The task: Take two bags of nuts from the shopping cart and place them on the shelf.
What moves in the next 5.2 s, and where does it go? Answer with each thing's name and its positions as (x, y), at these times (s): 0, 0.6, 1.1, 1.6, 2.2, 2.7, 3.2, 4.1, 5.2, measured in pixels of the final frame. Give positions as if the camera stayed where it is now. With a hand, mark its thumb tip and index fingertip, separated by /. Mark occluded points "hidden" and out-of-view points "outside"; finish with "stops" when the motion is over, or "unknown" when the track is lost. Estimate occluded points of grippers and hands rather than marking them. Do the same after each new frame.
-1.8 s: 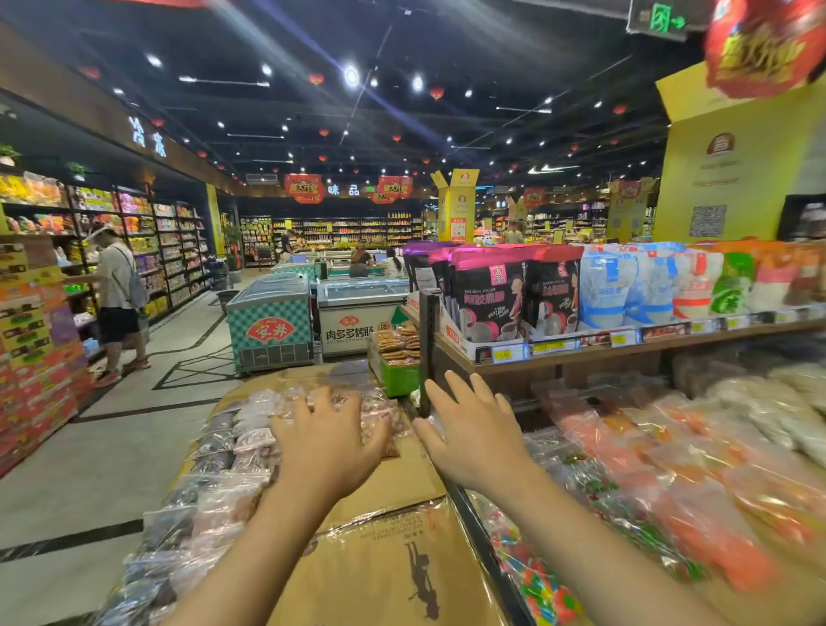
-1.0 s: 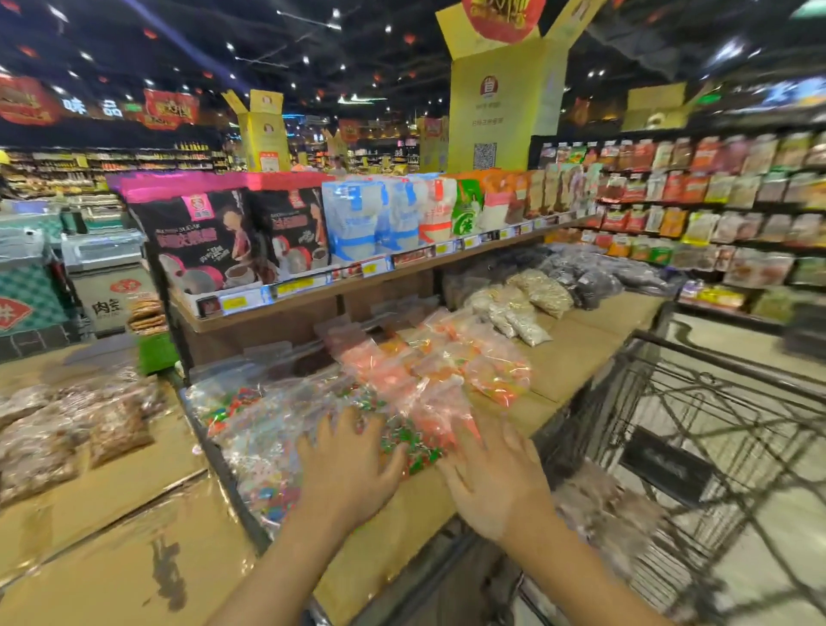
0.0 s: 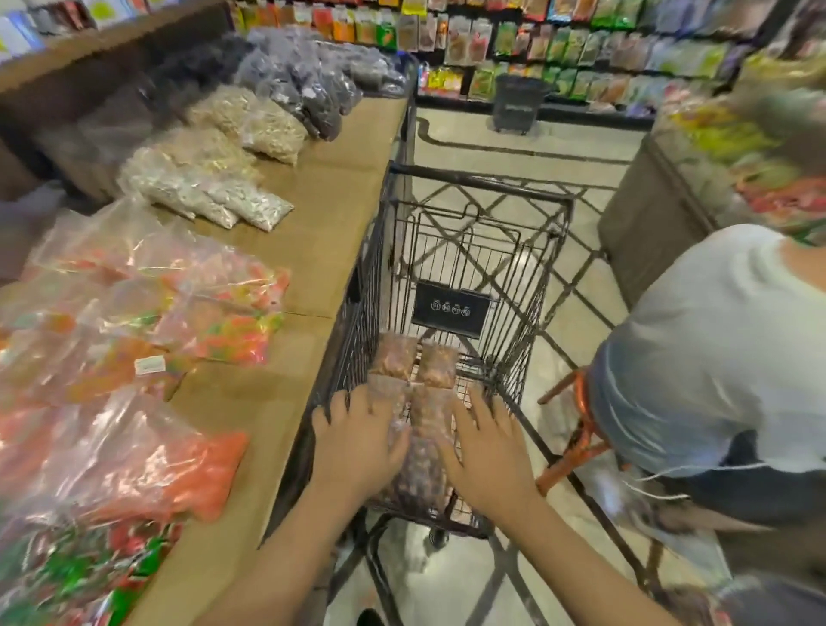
clear bag of almonds with white label: (394, 355) (394, 355) (394, 355) (395, 354) (403, 342) (419, 341) (387, 400) outside hidden
clear bag of almonds: (438, 365) (438, 365) (438, 365) (434, 363) (448, 354) (476, 348) (463, 375) outside outside
left hand: (404, 432)/(382, 413) (422, 360)/(406, 356) (413, 352)/(407, 348) (406, 356)/(376, 346) (423, 335)/(400, 342) (425, 334)/(412, 320) (406, 383)/(360, 374) unknown
right hand: (438, 430)/(453, 392) (447, 361)/(455, 345) (433, 355)/(448, 341) (428, 357)/(438, 359) (439, 346)/(448, 348) (471, 342)/(470, 342) (462, 375)/(454, 361) outside unknown

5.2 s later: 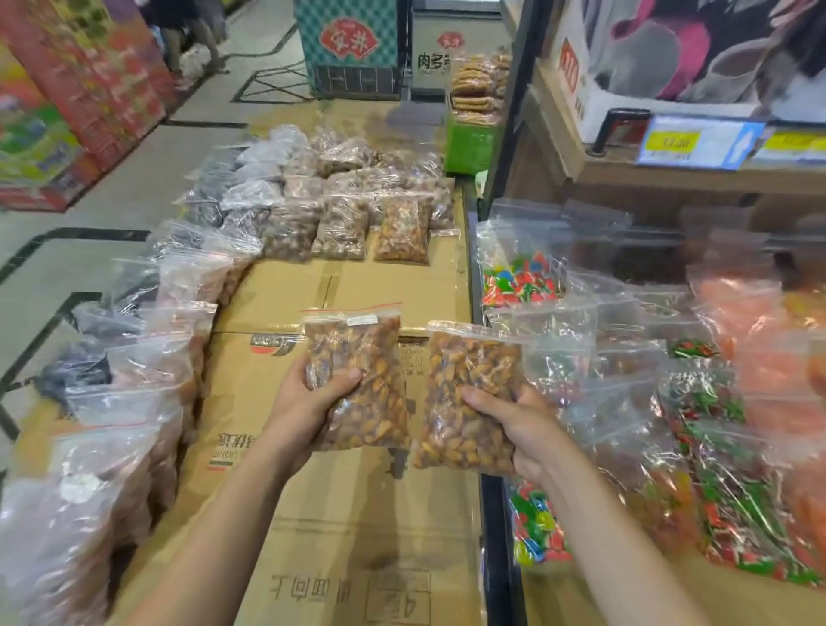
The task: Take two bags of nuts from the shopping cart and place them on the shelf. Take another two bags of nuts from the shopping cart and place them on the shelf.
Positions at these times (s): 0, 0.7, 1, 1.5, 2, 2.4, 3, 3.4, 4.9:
clear bag of almonds with white label: (357, 379) (394, 265) (386, 270) (392, 248) stops
clear bag of almonds: (469, 399) (452, 356) (443, 348) (397, 301) stops
left hand: (359, 379)/(343, 357) (406, 247)/(378, 241) (377, 268)/(354, 250) (336, 359)/(334, 332) (354, 361)/(348, 329) (404, 446)/(402, 410) outside outside outside
right hand: (457, 398)/(466, 382) (426, 334)/(437, 326) (420, 329)/(430, 323) (373, 288)/(416, 282) (398, 356)/(424, 329) (436, 460)/(472, 427) outside outside outside

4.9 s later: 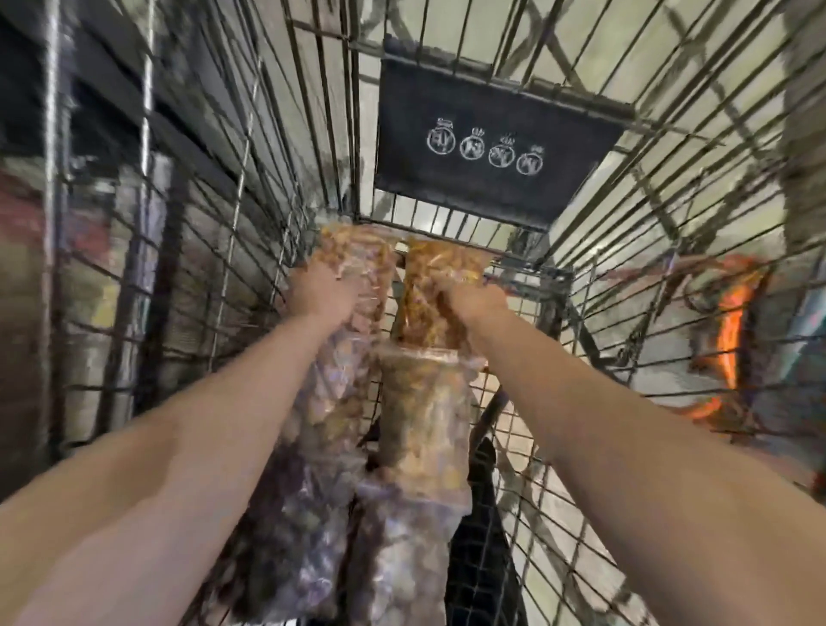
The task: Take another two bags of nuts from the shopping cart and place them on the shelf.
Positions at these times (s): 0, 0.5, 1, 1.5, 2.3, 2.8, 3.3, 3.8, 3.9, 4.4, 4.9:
clear bag of almonds: (354, 275) (365, 246) (283, 414) hidden hidden hidden hidden hidden hidden hidden hidden
clear bag of almonds: (439, 294) (463, 284) (670, 449) hidden hidden hidden hidden hidden hidden hidden hidden
left hand: (358, 273)/(324, 282) (378, 274)/(344, 257) (333, 465)/(298, 348) unknown
right hand: (437, 277)/(458, 296) (439, 292)/(467, 284) (670, 532)/(644, 398) unknown

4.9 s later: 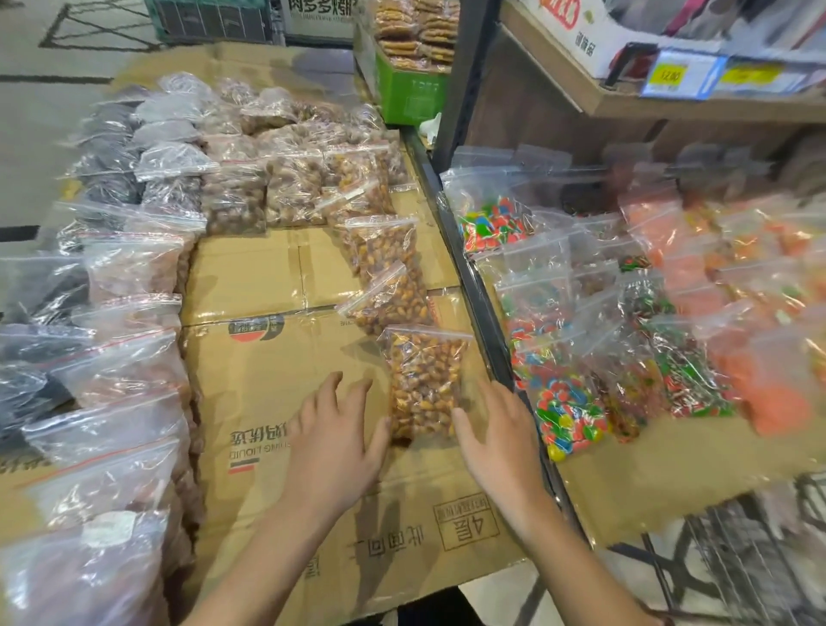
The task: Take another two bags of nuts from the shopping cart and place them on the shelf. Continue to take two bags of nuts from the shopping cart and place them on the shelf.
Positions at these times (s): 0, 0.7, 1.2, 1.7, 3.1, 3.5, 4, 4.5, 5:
clear bag of pale round nuts: (804, 511) (804, 511) (804, 511) (804, 511) (774, 502) outside outside outside (821, 616)
clear bag of pale round nuts: outside outside outside outside (815, 560) outside outside outside outside
left hand: (386, 418)/(365, 383) (627, 538)/(601, 479) outside outside (790, 520)/(763, 494) outside/(824, 493) outside outside outside/(794, 581)
right hand: (457, 406)/(477, 376) (673, 569)/(687, 531) outside outside (814, 546)/(812, 575) outside outside outside outside

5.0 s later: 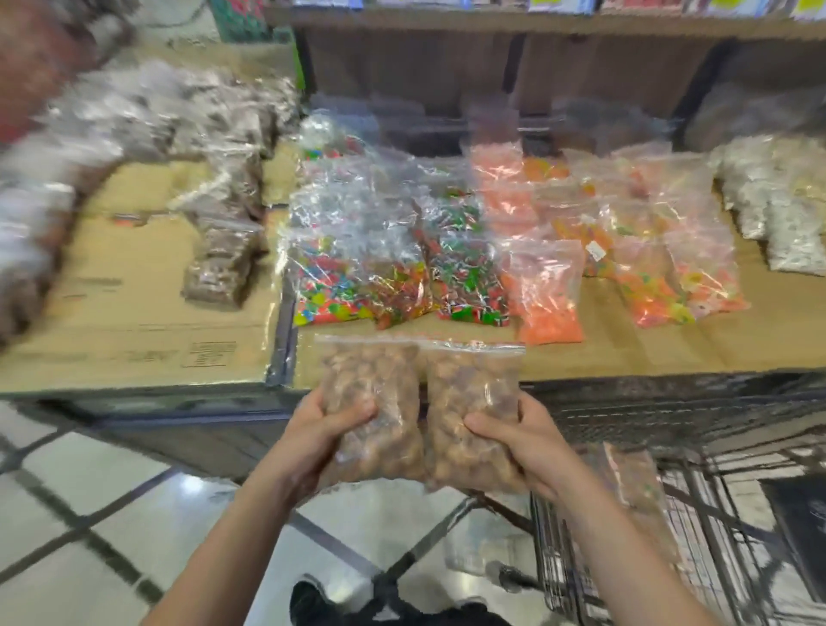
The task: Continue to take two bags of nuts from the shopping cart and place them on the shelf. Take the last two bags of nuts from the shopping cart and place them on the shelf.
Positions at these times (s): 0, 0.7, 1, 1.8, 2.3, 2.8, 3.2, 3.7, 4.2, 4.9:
clear bag of pale round nuts: (370, 410) (54, 353) (78, 288) (149, 160) (176, 142) (159, 129) (159, 129) (159, 129) hidden hidden
clear bag of pale round nuts: (474, 417) (207, 345) (195, 286) (219, 188) (225, 194) (167, 175) stops
left hand: (376, 412)/(374, 391) (48, 344)/(71, 335) (74, 277)/(84, 269) (153, 148)/(157, 152) (181, 132)/(178, 142) (76, 167)/(84, 174) (29, 194)/(43, 190) (64, 200)/(85, 192) (152, 370)/(197, 350) (412, 502)/(443, 479)
right hand: (465, 425)/(476, 399) (166, 352)/(201, 325) (145, 283)/(193, 270) (185, 171)/(212, 169) (190, 181)/(214, 171) (120, 157)/(159, 163) (132, 150)/(178, 140) (97, 201)/(142, 192) (176, 392)/(241, 384) (414, 552)/(461, 568)

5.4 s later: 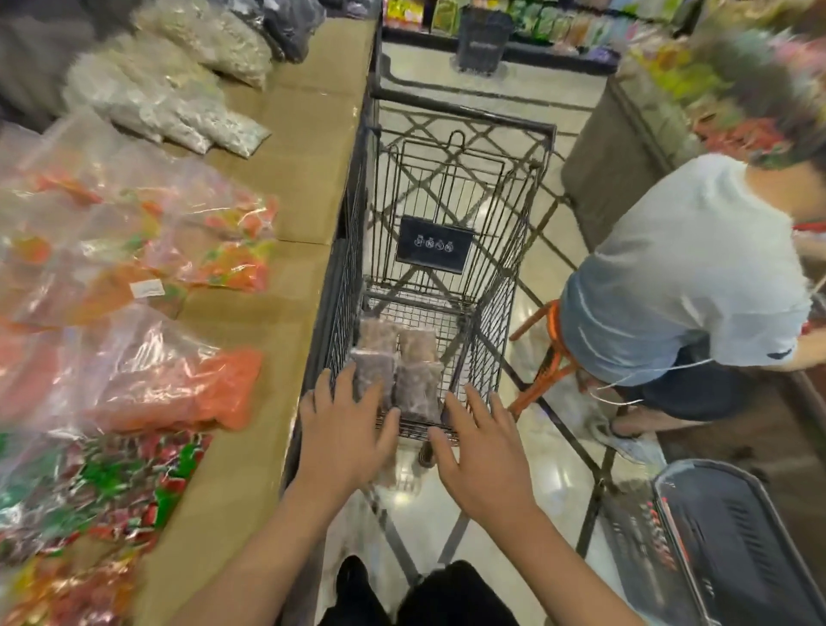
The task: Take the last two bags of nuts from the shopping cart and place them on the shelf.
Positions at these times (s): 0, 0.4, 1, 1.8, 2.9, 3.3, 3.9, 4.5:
clear bag of pale round nuts: (377, 336) (377, 336) (377, 336) (386, 316) (422, 358) (345, 597) hidden hidden
clear bag of pale round nuts with white label: (418, 345) (418, 345) (418, 345) (430, 325) (488, 301) (425, 438) outside hidden
left hand: (395, 408)/(376, 381) (401, 345)/(384, 339) (388, 324)/(378, 311) (396, 317)/(378, 309) (454, 341)/(393, 348) (372, 591)/(310, 590) unknown
right hand: (435, 426)/(446, 393) (447, 342)/(449, 329) (426, 343)/(435, 337) (423, 328)/(434, 329) (497, 316)/(475, 293) (446, 459)/(388, 412) outside unknown

